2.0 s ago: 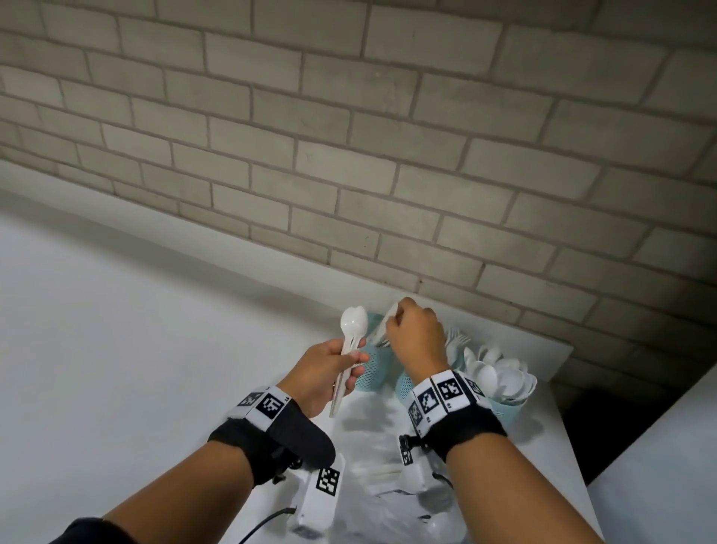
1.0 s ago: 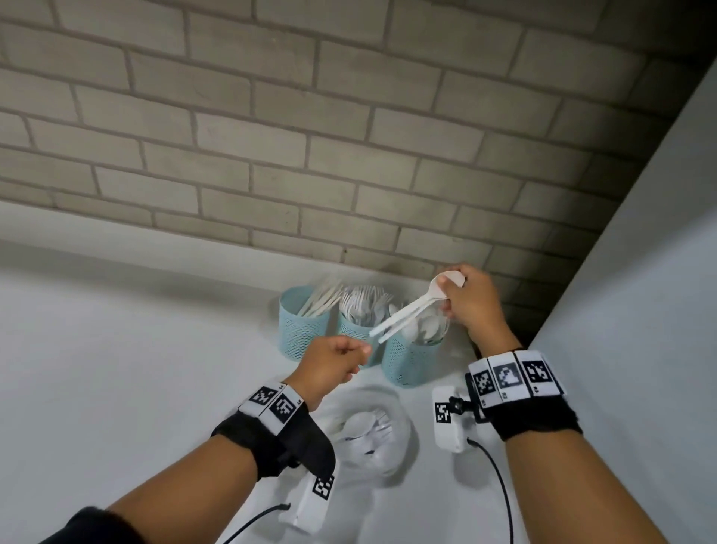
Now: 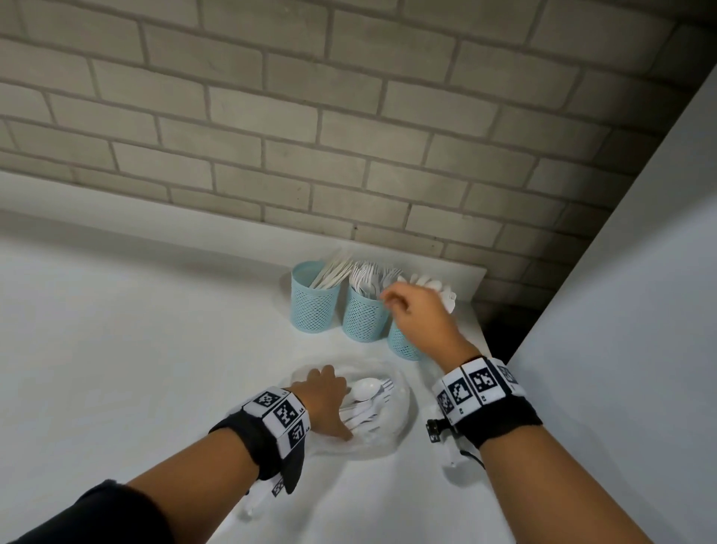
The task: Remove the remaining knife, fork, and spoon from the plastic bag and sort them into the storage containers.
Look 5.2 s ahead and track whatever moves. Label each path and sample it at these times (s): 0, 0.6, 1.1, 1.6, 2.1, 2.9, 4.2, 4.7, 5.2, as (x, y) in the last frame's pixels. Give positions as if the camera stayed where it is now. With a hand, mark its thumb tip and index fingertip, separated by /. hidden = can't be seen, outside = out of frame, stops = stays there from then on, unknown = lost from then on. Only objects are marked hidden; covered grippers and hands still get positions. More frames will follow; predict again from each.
clear plastic bag: (361, 415) (370, 420) (363, 422) (349, 424) (349, 415) stops
white plastic fork: hidden hidden hidden hidden hidden (356, 340) (355, 276) hidden hidden
white plastic spoon: hidden hidden hidden (354, 370) (356, 349) (348, 325) (323, 302) (338, 322) (347, 322)
bunch of white plastic forks: hidden hidden (367, 387) (352, 382) (339, 357) (335, 326) (310, 301) (320, 312) (335, 313)
left hand: (351, 434)/(343, 387) (354, 432)/(357, 383) (342, 404)/(340, 389) (339, 390)/(322, 389) (351, 374)/(348, 368) (347, 335)/(355, 327) (318, 304)/(327, 305) (335, 310)/(340, 316) (340, 316)/(354, 316)
right hand: (394, 299)/(379, 297) (388, 383)/(374, 363) (408, 381)/(377, 362) (409, 387)/(380, 364) (362, 340)/(371, 330) (368, 315)/(380, 302) (351, 252)/(357, 248) (346, 297)/(349, 284) (363, 283)/(356, 275)

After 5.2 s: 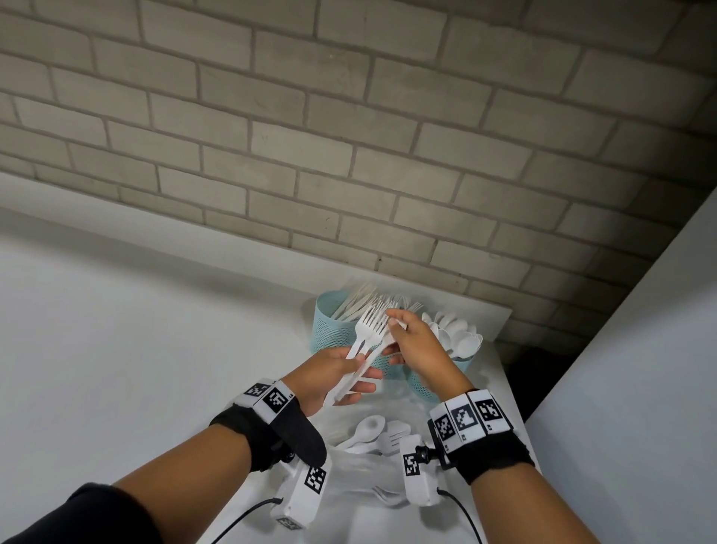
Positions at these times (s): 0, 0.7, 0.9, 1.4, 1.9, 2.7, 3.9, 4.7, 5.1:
white plastic spoon: (370, 359) (470, 323) (453, 343) hidden hidden hidden hidden hidden hidden
bunch of white plastic forks: (358, 349) (374, 345) (374, 346) (372, 346) (386, 326) (398, 317) hidden hidden hidden
pair of white plastic knives: hidden hidden hidden hidden hidden hidden hidden (375, 397) (349, 407)
white plastic spoon: hidden hidden hidden hidden hidden hidden (365, 419) (353, 405) (345, 398)
left hand: (364, 353)/(378, 353) (371, 349)/(386, 357) (368, 341)/(387, 357) (375, 339)/(390, 356) (355, 348)/(365, 368) (357, 463)/(348, 417) (367, 443)/(354, 422) (367, 421)/(365, 413) (368, 399)/(374, 399)
right hand: (389, 319)/(382, 310) (497, 286)/(494, 282) (456, 330)/(455, 326) (372, 316)/(379, 297) (405, 293)/(405, 287) (402, 298)/(400, 289) (426, 427)/(396, 406) (433, 434)/(408, 404) (418, 386)/(409, 366)

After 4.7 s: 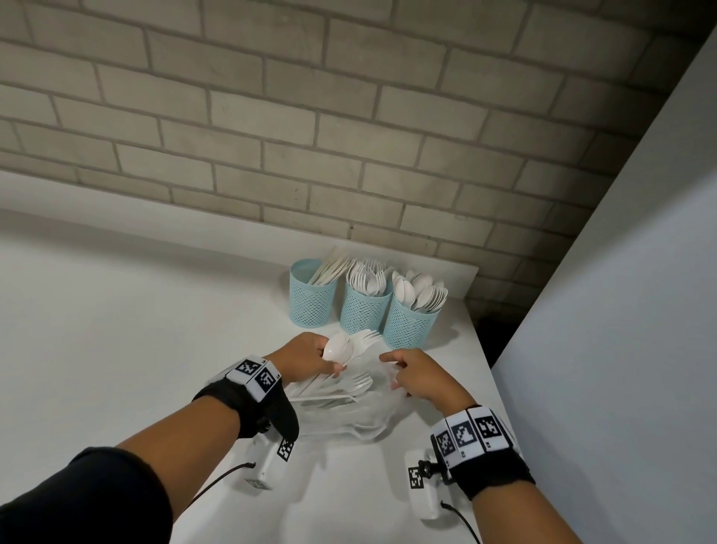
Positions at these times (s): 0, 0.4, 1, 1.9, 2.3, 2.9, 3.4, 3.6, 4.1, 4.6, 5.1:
white plastic knife: hidden (339, 357) (355, 324) (333, 324) (324, 312) (341, 236) (316, 264) hidden hidden hidden hidden
pair of white plastic knives: (350, 350) (326, 361) (327, 345) (316, 346) (309, 332) (293, 328) (296, 317) (303, 315) (314, 304) (309, 298) (327, 258)
white plastic spoon: (329, 359) (322, 353) (320, 337) (310, 339) (303, 325) (288, 310) (282, 302) (288, 300) (292, 303) (295, 299) (297, 312)
left hand: (343, 371)/(341, 366) (343, 351)/(349, 352) (338, 327)/(349, 331) (328, 329)/(338, 328) (323, 314)/(334, 317) (301, 281)/(315, 282) (304, 301)/(315, 289) (312, 291)/(324, 284) (316, 289)/(330, 291) (308, 274)/(329, 289) (305, 308)/(306, 296)
right hand: (404, 378)/(381, 355) (388, 336)/(380, 320) (365, 306)/(363, 308) (350, 293)/(352, 293) (327, 291)/(336, 294) (351, 211)/(361, 222) (321, 237)/(327, 229) (302, 262)/(302, 252) (326, 254)/(324, 251) (320, 257)/(319, 252) (335, 241)/(341, 241)

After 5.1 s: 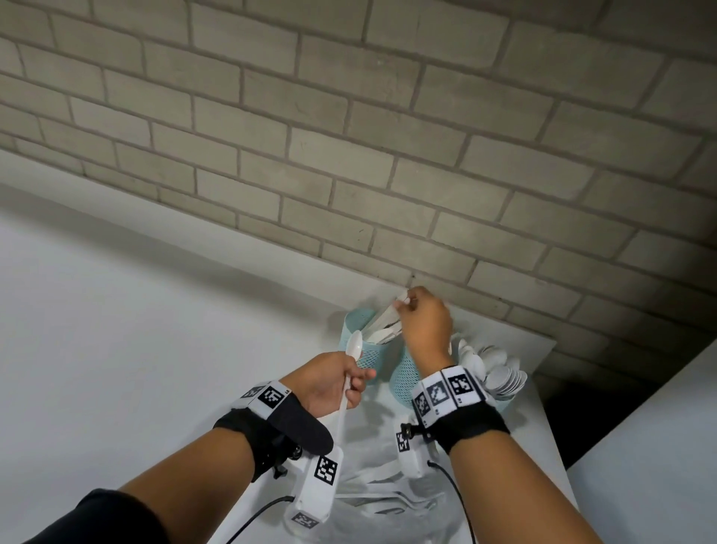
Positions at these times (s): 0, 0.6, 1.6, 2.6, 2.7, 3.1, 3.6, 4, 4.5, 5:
clear plastic bag: (390, 499) (390, 499) (390, 499) (384, 518) (385, 519) (390, 519) (395, 526) stops
white plastic spoon: (348, 376) (397, 364) (510, 374) hidden hidden hidden hidden hidden hidden hidden
bunch of white plastic forks: hidden hidden (400, 483) (387, 478) (391, 476) (396, 466) (402, 437) (421, 435) (513, 372) (445, 338)
white plastic knife: hidden hidden hidden hidden hidden hidden (382, 438) (398, 436) (391, 428) (395, 419)
left hand: (358, 373)/(362, 359) (403, 355)/(417, 363) (373, 493)/(364, 460) (381, 488)/(362, 484) (381, 490)/(369, 482) (382, 461)/(394, 471) (389, 436)/(409, 446) (397, 437)/(416, 445) (400, 421)/(415, 417) (407, 409)/(406, 417)
right hand: (399, 298)/(405, 297) (401, 344)/(395, 328) (542, 349)/(532, 342) (428, 458)/(419, 436) (427, 466)/(421, 442) (446, 446)/(448, 431) (407, 424)/(424, 396) (431, 417)/(431, 408) (545, 363)/(553, 355) (456, 321)/(456, 315)

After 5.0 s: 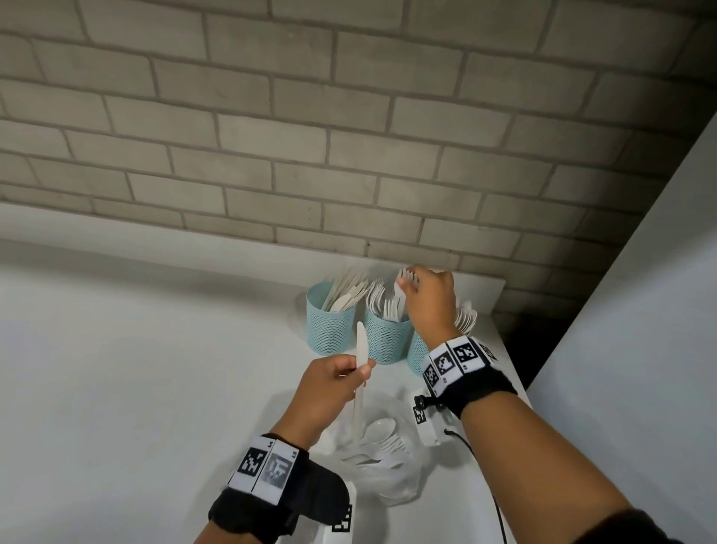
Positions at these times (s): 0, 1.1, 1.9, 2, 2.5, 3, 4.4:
clear plastic bag: (381, 458) (381, 458) (381, 458) (381, 458) (375, 439) (373, 427) (376, 425)
white plastic knife: (361, 372) (351, 273) hidden hidden hidden hidden hidden
pair of white plastic forks: hidden hidden hidden hidden (374, 415) (365, 381) (360, 362)
left hand: (370, 361)/(371, 368) (369, 459)/(364, 428) (372, 457)/(356, 433) (369, 456)/(357, 441) (367, 426)/(355, 410) (363, 395)/(345, 401) (376, 350)/(385, 351)
right hand: (406, 276)/(407, 271) (373, 238)/(368, 245) (376, 357)/(367, 352) (384, 389)/(376, 387) (412, 439)/(394, 396) (400, 432)/(397, 379) (382, 344)/(383, 333)

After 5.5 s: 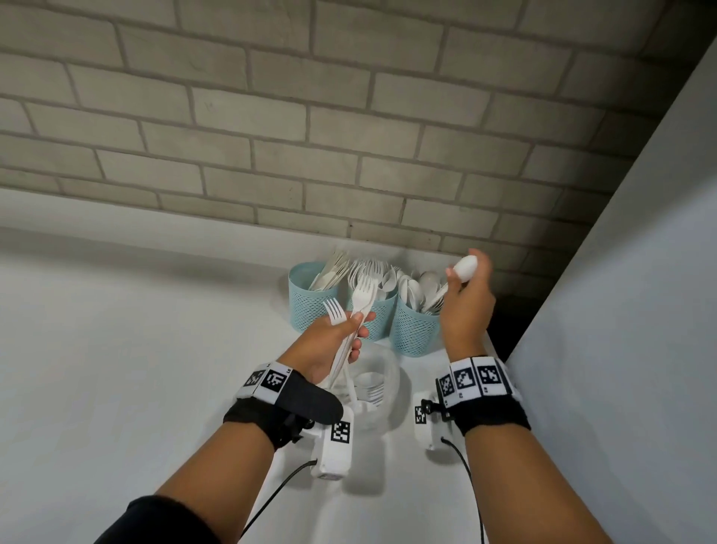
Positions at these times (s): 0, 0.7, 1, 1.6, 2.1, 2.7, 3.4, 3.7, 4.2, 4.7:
clear plastic bag: (370, 390) (370, 390) (370, 390) (370, 390) (370, 390) (370, 390) (370, 390) (370, 390) (370, 390) (358, 407)
white plastic knife: hidden (353, 304) (356, 265) (333, 256) (326, 273) hidden hidden hidden hidden hidden
pair of white plastic forks: (348, 331) (338, 320) (318, 314) (306, 318) (309, 318) (333, 333) (391, 278) (395, 265) hidden hidden
left hand: (361, 313)/(376, 317) (350, 299)/(362, 296) (324, 291)/(339, 289) (306, 298)/(319, 294) (274, 277)/(327, 294) (348, 348)/(355, 323) (354, 327)/(359, 333) (349, 394)/(343, 369) (355, 413)/(345, 377) (358, 403)/(339, 385)
right hand: (452, 267)/(470, 251) (355, 281)/(356, 255) (374, 228)/(375, 212) (348, 223)/(341, 222) (332, 242)/(329, 236) (322, 291)/(322, 291) (424, 256)/(416, 234) (421, 246)/(413, 223) (370, 266)/(357, 257) (373, 371)/(365, 369)

